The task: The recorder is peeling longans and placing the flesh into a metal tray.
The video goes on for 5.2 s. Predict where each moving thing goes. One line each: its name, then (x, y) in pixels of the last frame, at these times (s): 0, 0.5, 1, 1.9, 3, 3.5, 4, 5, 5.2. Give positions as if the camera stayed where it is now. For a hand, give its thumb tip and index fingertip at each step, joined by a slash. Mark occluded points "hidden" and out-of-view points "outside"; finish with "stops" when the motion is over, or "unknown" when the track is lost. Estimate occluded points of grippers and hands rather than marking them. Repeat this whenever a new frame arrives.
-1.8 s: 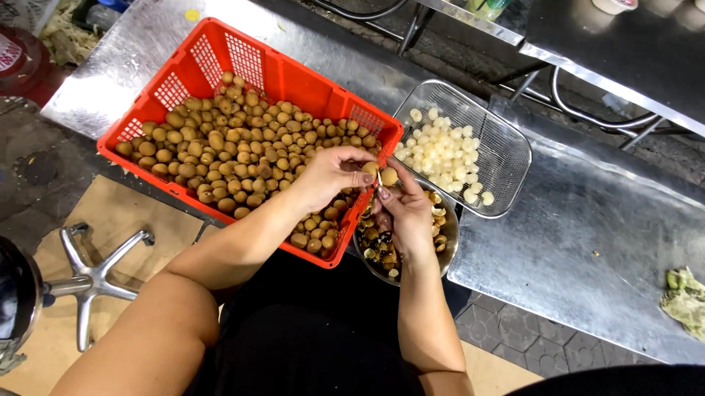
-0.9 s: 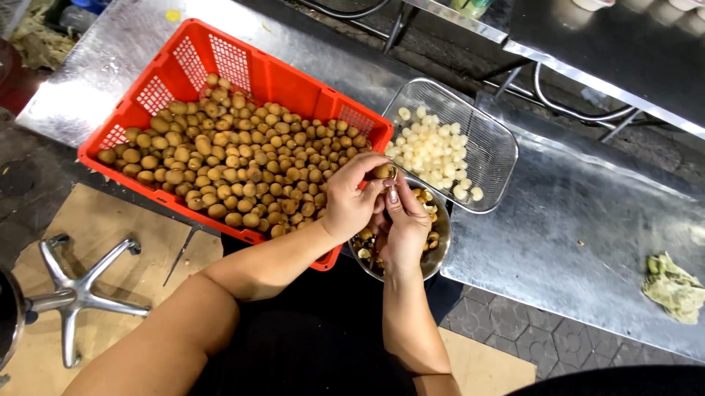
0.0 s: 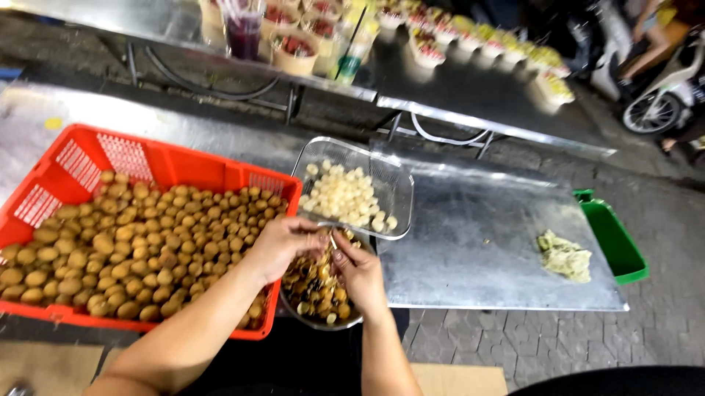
small pitting knife with wooden handle: (334, 244) (342, 261) (331, 255) hidden (349, 294) (353, 289) (360, 296) (367, 257) (351, 255)
longan fruit: (323, 233) (313, 235) (322, 237) (322, 244) (314, 250) (317, 260) (290, 264) (333, 257) (325, 252)
left hand: (321, 237)/(324, 232) (311, 246)/(319, 228) (317, 243)/(321, 228) (320, 248)/(322, 242) (301, 248)/(308, 243) (295, 263)/(310, 251) (281, 259)/(295, 258) (325, 261)/(334, 254) (316, 254)/(327, 248)
right hand: (335, 252)/(333, 233) (337, 259)/(337, 245) (335, 261)/(328, 246) (334, 257)/(330, 253) (328, 268)/(338, 255) (335, 267)/(332, 266) (341, 277)/(348, 259) (346, 254)/(346, 256) (337, 254)/(333, 249)

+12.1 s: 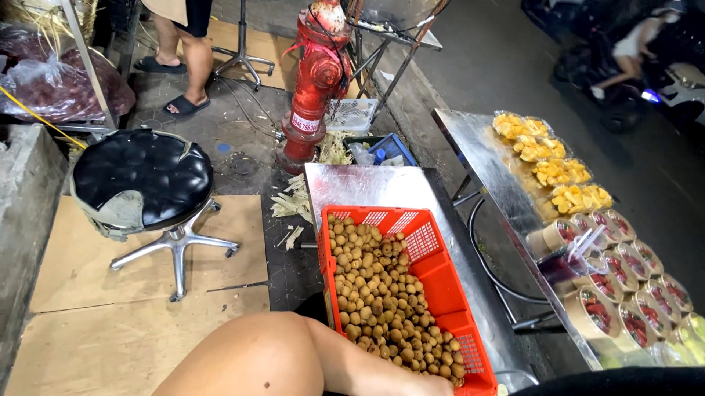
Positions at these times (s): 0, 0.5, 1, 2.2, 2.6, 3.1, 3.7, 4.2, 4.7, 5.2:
longan fruit: hidden hidden hidden hidden (451, 374) outside outside outside outside outside

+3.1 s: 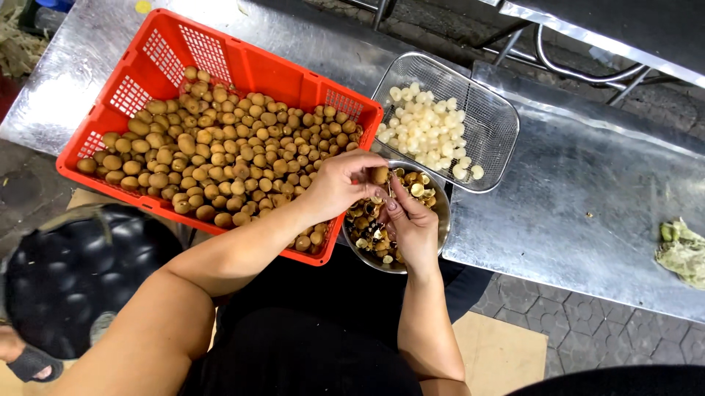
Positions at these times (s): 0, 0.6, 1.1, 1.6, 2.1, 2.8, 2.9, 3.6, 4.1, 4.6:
small pitting knife with wooden handle: (390, 191) (406, 246) (409, 210) (429, 235) (449, 260) (410, 207) (413, 207) (409, 243) hidden hidden
longan fruit: (379, 175) (405, 192) (405, 195) (408, 196) (392, 187) (405, 188) (407, 189) (412, 191) (416, 151) hidden
left hand: (378, 188)/(387, 166) (400, 199)/(414, 184) (400, 198)/(407, 182) (402, 197)/(405, 190) (389, 186)/(395, 175) (398, 195)/(408, 181) (403, 193)/(413, 183) (411, 194)/(426, 171) (420, 154)/(422, 146) (287, 107)/(289, 107)
right hand: (389, 202)/(392, 179) (426, 208)/(430, 187) (407, 213)/(409, 197) (412, 214)/(409, 207) (416, 210)/(423, 215) (404, 213)/(411, 189) (407, 213)/(413, 189) (423, 204)/(426, 194) (430, 205)/(434, 199) (403, 207)/(404, 190)

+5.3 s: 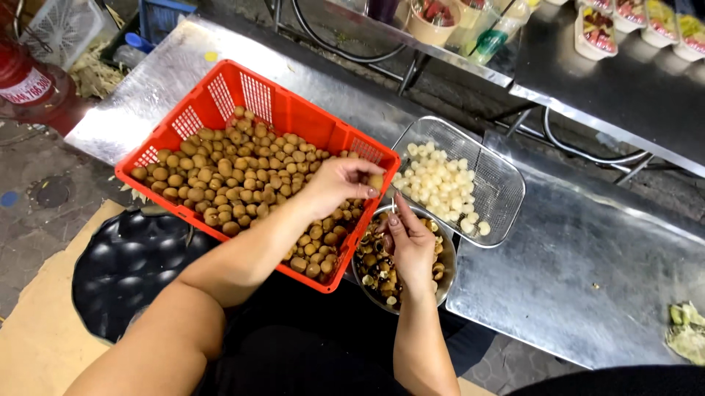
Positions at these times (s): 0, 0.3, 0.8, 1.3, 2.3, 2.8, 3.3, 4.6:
small pitting knife with wooden handle: (393, 208) (382, 201) (382, 207) (410, 236) (396, 220) (401, 218) (404, 212) (406, 199)
longan fruit: (376, 181) (372, 181) (379, 188) (390, 190) (387, 200) (395, 202) (397, 192) (401, 171)
left hand: (370, 191)/(380, 169) (369, 195)/(377, 168) (380, 199)/(385, 180) (385, 201)/(393, 179) (385, 196)/(391, 196) (386, 199)/(392, 195) (387, 194)/(397, 180) (396, 180)/(400, 172)
right hand: (391, 219)/(396, 196) (381, 210)/(386, 185) (387, 209)/(388, 189) (412, 244)/(422, 215) (394, 222)/(399, 198) (398, 219)/(405, 194) (403, 222)/(406, 200) (415, 208)/(420, 203)

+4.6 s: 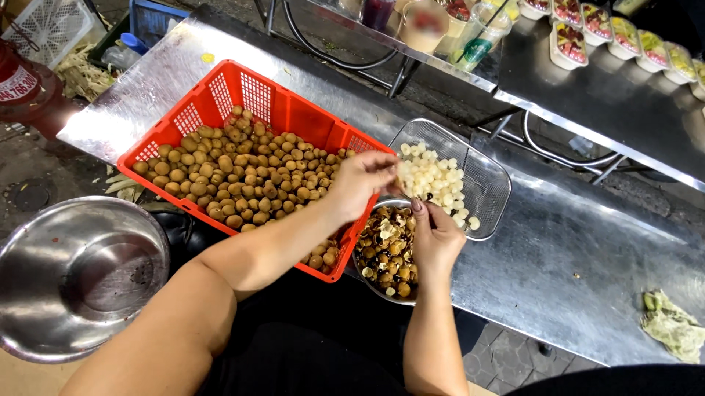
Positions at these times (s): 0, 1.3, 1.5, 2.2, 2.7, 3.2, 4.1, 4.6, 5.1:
small pitting knife with wooden handle: (408, 196) hidden hidden (461, 287) (437, 249) (414, 211) (426, 213) (453, 221) (439, 228)
longan fruit: (403, 169) (445, 157) (452, 155) hidden hidden hidden hidden hidden hidden
longan fruit: hidden hidden hidden hidden hidden (398, 176) (429, 195) (435, 206) (440, 215)
left hand: (398, 178)/(402, 170) (421, 156)/(430, 151) (440, 158)/(457, 144) (347, 158)/(344, 160) (353, 164)/(346, 154) (391, 182)/(399, 167) (425, 204)/(436, 186) (428, 212)/(441, 195) (434, 218)/(440, 204)
right hand: (416, 204)/(420, 201) (408, 242)/(409, 222) (418, 252)/(419, 234) (429, 248)/(430, 232) (421, 247)/(424, 231) (408, 221)/(414, 198) (421, 223)/(427, 203) (460, 234)/(462, 220) (436, 234)/(438, 219)

